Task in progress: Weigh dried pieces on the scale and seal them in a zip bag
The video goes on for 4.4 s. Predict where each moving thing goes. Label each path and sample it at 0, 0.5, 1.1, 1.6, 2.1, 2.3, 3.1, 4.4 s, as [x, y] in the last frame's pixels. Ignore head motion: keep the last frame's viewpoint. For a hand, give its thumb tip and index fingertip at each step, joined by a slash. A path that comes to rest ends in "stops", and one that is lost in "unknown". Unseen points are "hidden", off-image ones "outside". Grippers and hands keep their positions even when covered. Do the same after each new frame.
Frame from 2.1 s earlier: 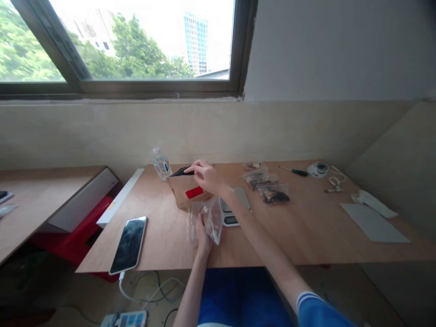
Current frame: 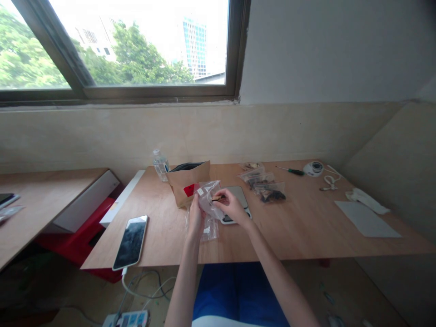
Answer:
clear zip bag: [209, 199] [212, 212] [215, 222] [224, 219] [214, 217] [203, 220] stops
clear zip bag: [270, 192] [270, 192] [270, 192] [270, 192] [270, 192] [270, 192] [268, 192] [229, 214]
small dark dried piece: [216, 200] [200, 164] hidden hidden hidden hidden hidden hidden
left hand: [198, 193]/[205, 189] [200, 199]/[207, 197] [203, 207]/[208, 206] [215, 211]/[215, 208] [202, 211]/[203, 210] [190, 215]/[188, 212] [210, 221]/[212, 212] [230, 217]/[236, 224]
right hand: [215, 203]/[216, 196] [193, 166]/[194, 162] [207, 182]/[202, 178] [228, 207]/[227, 208] [245, 198]/[240, 197] [262, 191]/[259, 188] [272, 187]/[268, 187] [235, 222]/[229, 222]

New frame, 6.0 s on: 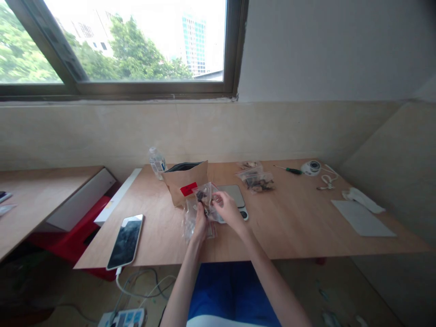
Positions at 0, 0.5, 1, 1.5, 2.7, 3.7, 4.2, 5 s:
clear zip bag: [208, 203] [202, 207] [201, 208] [203, 209] [203, 211] [208, 210] [207, 208] [212, 202]
handful of dried pieces: hidden [204, 202] [206, 204] [208, 201] [181, 173] hidden hidden hidden
handful of dried pieces: hidden hidden hidden hidden hidden hidden [206, 211] [213, 205]
left hand: [200, 203]/[207, 197] [200, 207]/[203, 202] [202, 207]/[202, 202] [199, 205]/[201, 198] [200, 205]/[204, 200] [200, 205]/[203, 200] [194, 207]/[203, 201] [206, 209]/[206, 208]
right hand: [215, 202]/[212, 196] [200, 209]/[197, 195] [201, 205]/[200, 195] [202, 203]/[201, 195] [174, 175]/[175, 172] [206, 210]/[201, 205] [207, 213]/[203, 205] [206, 206]/[208, 203]

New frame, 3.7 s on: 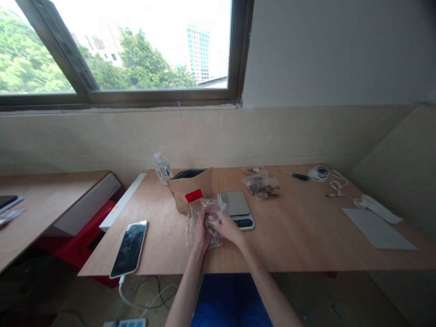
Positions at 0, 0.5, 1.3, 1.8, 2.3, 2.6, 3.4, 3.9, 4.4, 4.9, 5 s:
clear zip bag: [213, 218] [213, 216] [217, 209] [216, 211] [212, 216] [210, 220] stops
handful of dried pieces: hidden [211, 218] [217, 212] [218, 214] [222, 215] [215, 221] [229, 210] [191, 168] [189, 174] hidden hidden
left hand: [205, 212]/[207, 207] [199, 213]/[207, 208] [210, 216]/[210, 215] [208, 216]/[206, 215] stops
right hand: [211, 217]/[205, 212] [211, 220]/[207, 212] [211, 214]/[213, 209] [209, 215]/[212, 208] [214, 214]/[218, 211] [205, 220]/[208, 217] [220, 209]/[221, 203] [189, 173]/[184, 168] [180, 178]/[181, 175] [183, 166]/[183, 160] [182, 159]/[183, 163]

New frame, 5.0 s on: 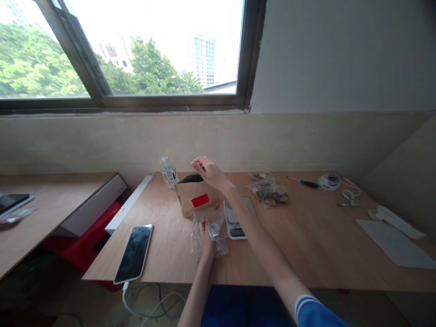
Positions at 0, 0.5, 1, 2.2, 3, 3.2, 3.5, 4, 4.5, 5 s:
clear zip bag: [215, 223] [215, 225] [241, 223] [222, 231] [213, 229] [218, 230] stops
clear zip bag: [273, 194] [273, 194] [273, 194] [273, 194] [276, 194] [281, 207] [269, 240] [247, 251] [246, 254] [251, 256]
left hand: [209, 221]/[209, 221] [208, 221]/[208, 221] [227, 220]/[224, 216] [209, 230]/[206, 232] [216, 235]/[217, 222] [225, 228]/[229, 219] [238, 233]/[250, 243] [243, 241]/[245, 237] [239, 238]/[242, 235] [242, 240]/[244, 246]
right hand: [191, 164]/[191, 167] [204, 170]/[200, 173] [247, 217]/[247, 216] [243, 215]/[238, 213] [278, 204]/[277, 205] [294, 211]/[294, 212] [282, 221]/[278, 223] [242, 234]/[233, 228] [237, 237]/[226, 227] [241, 241]/[231, 226]

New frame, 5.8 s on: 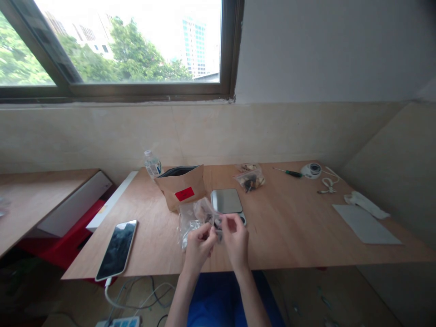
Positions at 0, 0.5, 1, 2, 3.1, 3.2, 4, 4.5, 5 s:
clear zip bag: [211, 221] [213, 206] [201, 210] [198, 215] [198, 218] [197, 218] [197, 218] [197, 217] [200, 214]
handful of dried pieces: hidden hidden hidden [202, 215] [182, 166] [181, 175] hidden hidden hidden
left hand: [218, 228]/[210, 245] [203, 217]/[206, 210] [196, 210]/[204, 205] [196, 211]/[204, 206] [196, 210]/[200, 210] [196, 211]/[200, 210] [197, 211]/[200, 212] [197, 211]/[202, 210] [198, 211]/[201, 207]
right hand: [225, 215]/[223, 219] [230, 195]/[230, 200] [207, 212]/[202, 204] [199, 219]/[196, 204] [178, 169]/[179, 155] [179, 174]/[177, 163] [171, 178]/[172, 164] [187, 172]/[177, 165] [208, 210]/[202, 209]

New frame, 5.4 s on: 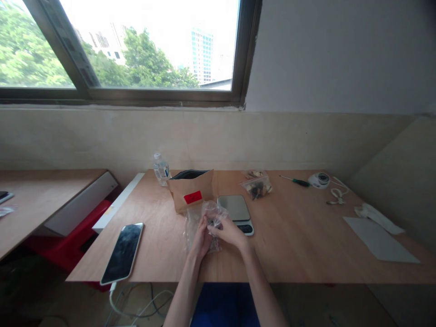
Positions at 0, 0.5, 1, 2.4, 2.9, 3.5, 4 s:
clear zip bag: [214, 221] [216, 221] [220, 210] [219, 212] [220, 212] [216, 219] [214, 219]
handful of dried pieces: [215, 224] [216, 227] [222, 216] [218, 219] [220, 221] [229, 215] [231, 206]
left hand: [207, 218]/[208, 209] [209, 219]/[211, 208] [213, 221]/[215, 215] [209, 220]/[208, 222] [207, 219]/[207, 222] [207, 218]/[207, 222] [204, 218]/[207, 218]
right hand: [210, 227]/[204, 218] [212, 228]/[209, 217] [218, 213]/[218, 208] [209, 217]/[210, 213] [214, 217]/[214, 213] [226, 210]/[226, 208] [234, 204]/[231, 203]

